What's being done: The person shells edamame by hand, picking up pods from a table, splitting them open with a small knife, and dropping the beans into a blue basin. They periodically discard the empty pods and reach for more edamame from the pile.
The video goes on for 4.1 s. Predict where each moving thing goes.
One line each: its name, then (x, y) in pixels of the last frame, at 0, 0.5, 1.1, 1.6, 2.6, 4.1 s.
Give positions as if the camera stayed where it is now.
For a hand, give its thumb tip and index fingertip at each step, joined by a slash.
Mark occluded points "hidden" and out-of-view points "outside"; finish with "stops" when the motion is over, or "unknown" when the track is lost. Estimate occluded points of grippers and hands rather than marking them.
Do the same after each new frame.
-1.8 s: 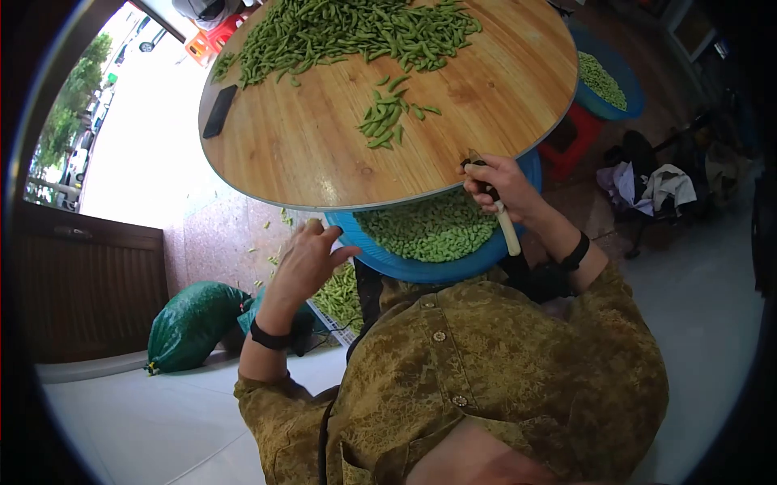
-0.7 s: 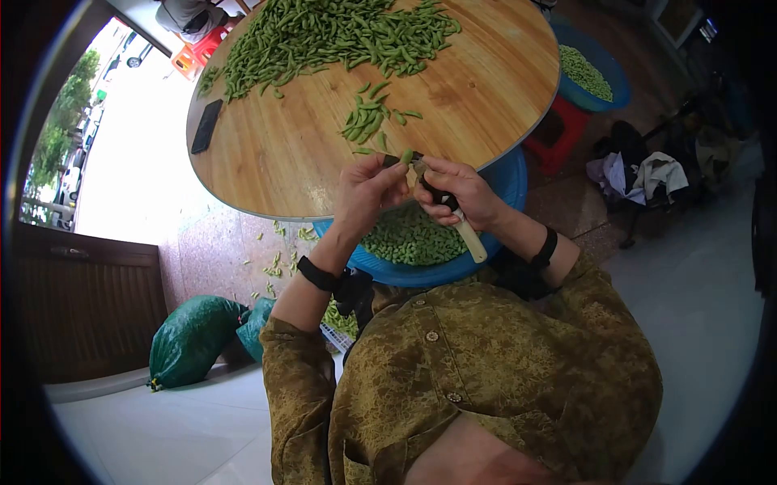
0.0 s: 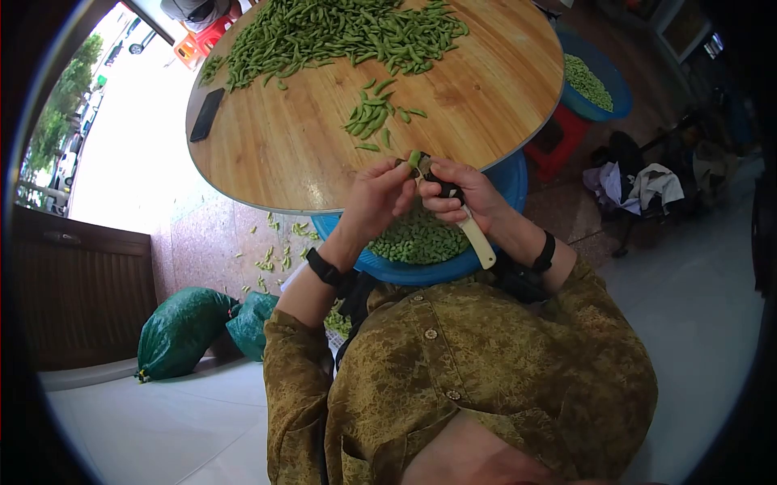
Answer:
small knife with cream handle: (467, 223) (463, 229) (431, 168) (430, 189) (472, 218) (460, 222)
green edamame pod: (414, 160) (414, 159) (421, 178) (388, 229) hidden hidden
green edamame pod: (386, 137) (386, 137) (386, 137) (386, 137) (421, 159) (419, 162)
left hand: (403, 169)/(408, 169) (407, 167)/(406, 175) (415, 184)/(419, 197) (380, 241)/(374, 241) (414, 162)/(416, 168) (408, 166)/(413, 166)
right hand: (436, 165)/(425, 172) (438, 171)/(426, 175) (429, 187)/(433, 165) (435, 205)/(441, 190) (444, 173)/(425, 166) (439, 177)/(421, 166)

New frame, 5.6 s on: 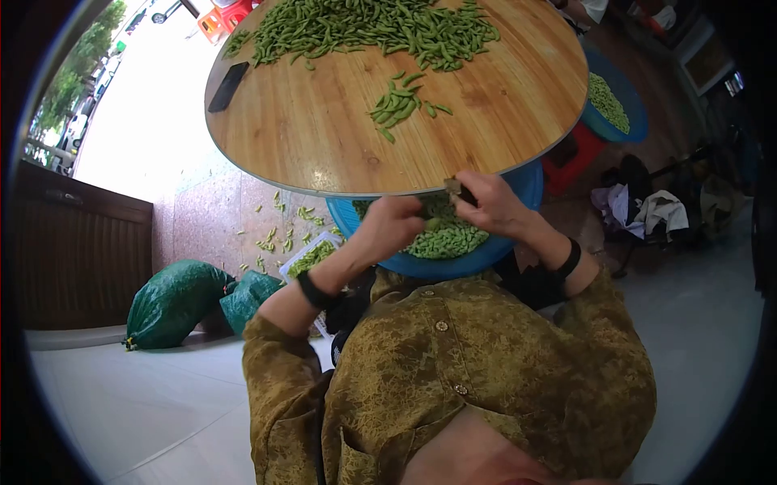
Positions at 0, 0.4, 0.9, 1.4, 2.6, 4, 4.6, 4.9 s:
small knife with cream handle: (454, 188) (455, 189) (482, 221) (477, 224) (487, 225) (482, 221) (488, 226) (484, 227)
green edamame pod: (387, 136) (387, 136) (438, 158) (439, 162) hidden hidden hidden hidden
left hand: (420, 220)/(414, 225) (374, 149)/(382, 143) (431, 158)/(431, 166) (433, 163)/(434, 161) (379, 153)/(373, 152) (434, 161)/(436, 164) (431, 166)/(439, 170) (439, 171)/(432, 167)
right hand: (458, 201)/(464, 190) (458, 205)/(463, 192) (460, 175)/(440, 156) (455, 178)/(440, 169) (448, 204)/(443, 196) (465, 171)/(443, 153) (470, 173)/(445, 168) (466, 168)/(444, 164)

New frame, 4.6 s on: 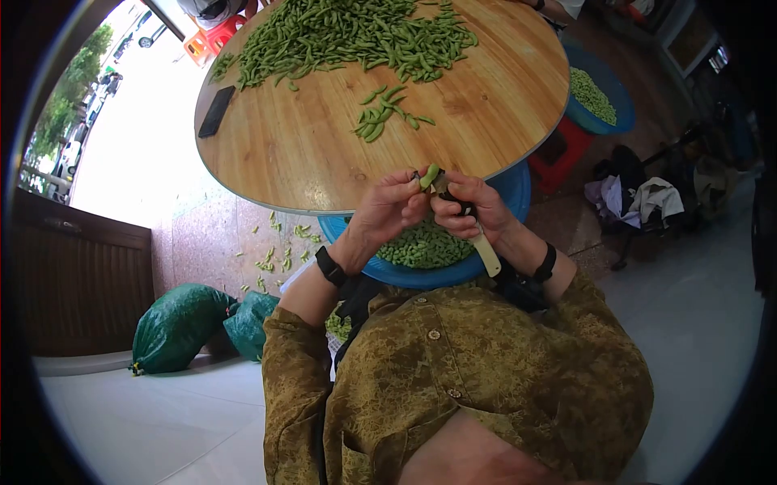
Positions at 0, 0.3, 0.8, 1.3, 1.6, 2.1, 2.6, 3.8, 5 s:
small knife with cream handle: (475, 233) (471, 234) (471, 234) (436, 181) (436, 197) (438, 201) (474, 212) (470, 228) (441, 174)
green edamame pod: (429, 176) (429, 171) (425, 171) (430, 199) (389, 243) hidden hidden hidden hidden
green edamame pod: hidden hidden hidden hidden hidden hidden (420, 129) (429, 163) (434, 193)
left hand: (414, 178)/(422, 182) (423, 183)/(415, 179) (418, 180)/(421, 191) (427, 206)/(427, 210) (379, 249)/(375, 247) (378, 118)/(376, 115) (413, 137)/(412, 139) (425, 176)/(418, 170) (429, 202)/(422, 207)
right hand: (453, 183)/(427, 180) (449, 177)/(427, 175) (436, 190)/(433, 194) (438, 197)/(444, 183) (442, 209)/(447, 198) (439, 219)/(449, 211) (456, 167)/(437, 153) (450, 173)/(434, 172) (439, 191)/(443, 177)

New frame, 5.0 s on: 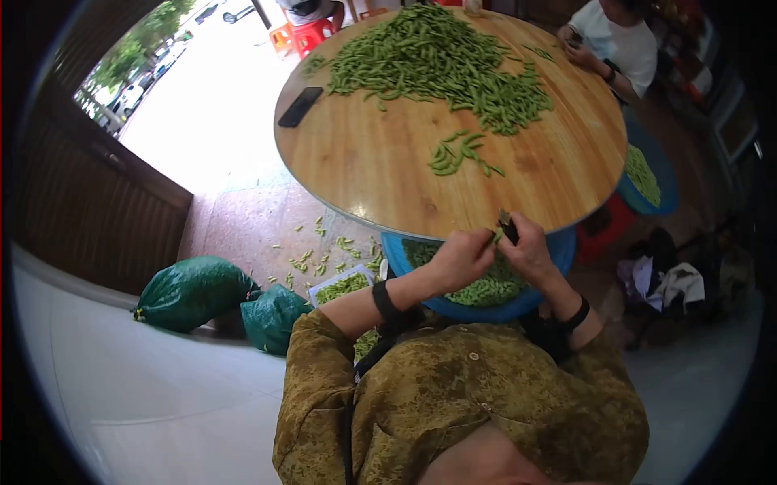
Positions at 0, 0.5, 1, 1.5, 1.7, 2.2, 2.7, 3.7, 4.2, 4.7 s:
small knife with cream handle: (505, 222) (515, 273) (518, 280) (515, 279) (510, 278) (524, 277) (524, 274) stops
green edamame pod: (497, 236) (496, 232) (484, 222) (486, 224) (483, 222) (493, 229) hidden hidden hidden hidden
left hand: (491, 243)/(483, 246) (495, 239)/(499, 231) (476, 227)/(479, 228) (476, 228)/(481, 227) (474, 223)/(480, 218) (483, 231)/(485, 234) (404, 236)/(405, 228) (488, 212)/(485, 217) (482, 209)/(485, 211) (488, 221)/(479, 215)
right hand: (501, 236)/(506, 224) (502, 237)/(501, 237) (498, 242)/(486, 240) (499, 242)/(486, 242) (493, 240)/(483, 237) (493, 241)/(496, 234) (491, 243)/(492, 243) (512, 224)/(498, 222) stops

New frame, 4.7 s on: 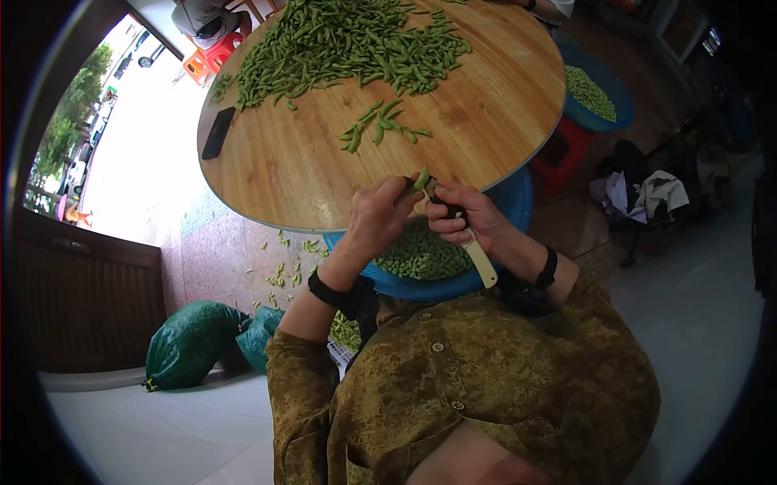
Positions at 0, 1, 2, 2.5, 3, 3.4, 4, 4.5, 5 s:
small knife with cream handle: (469, 240) (439, 189) (443, 215) (440, 198) (458, 225) (463, 233) (468, 236) stops
green edamame pod: (421, 181) (430, 205) hidden hidden hidden hidden hidden hidden hidden
green edamame pod: hidden hidden hidden hidden (399, 158) (416, 174) (418, 179) (421, 185) (423, 166)
left hand: (417, 195)/(406, 191) (425, 218)/(422, 215) (407, 247)/(407, 235) (353, 143)/(345, 140) (391, 165)/(391, 164) (409, 183)/(410, 180) (402, 186)/(404, 184) (414, 198)/(405, 192) (408, 168)/(408, 176)
right hand: (441, 189)/(432, 193) (437, 203)/(437, 195) (441, 229)/(445, 215) (436, 213)/(438, 208) (433, 181)/(421, 181) (436, 194)/(413, 178) (439, 192)/(426, 198) (442, 193)/(419, 188) (444, 182)/(421, 177)

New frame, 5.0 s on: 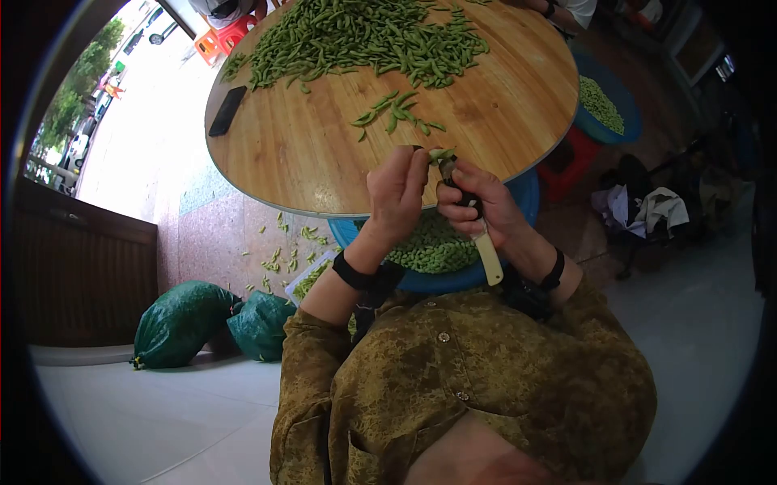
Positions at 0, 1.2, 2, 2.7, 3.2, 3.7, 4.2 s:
small knife with cream handle: (478, 233) (482, 218) (496, 249) (480, 247) (479, 246) (488, 249) (435, 182)
green edamame pod: (439, 155) (445, 184) (426, 213) (431, 203) (428, 205) (434, 206) hidden
left hand: (425, 156)/(423, 164) (437, 185)/(441, 184) (427, 220)/(430, 219) (426, 207)/(428, 213) (421, 205)/(423, 207) (427, 213)/(424, 222) (339, 225)/(336, 217)
right hand: (460, 173)/(438, 166) (454, 184)/(452, 186) (454, 212)/(446, 213) (452, 216)/(431, 207) (448, 215)/(428, 204) (442, 218)/(444, 217) (442, 194)/(444, 182)

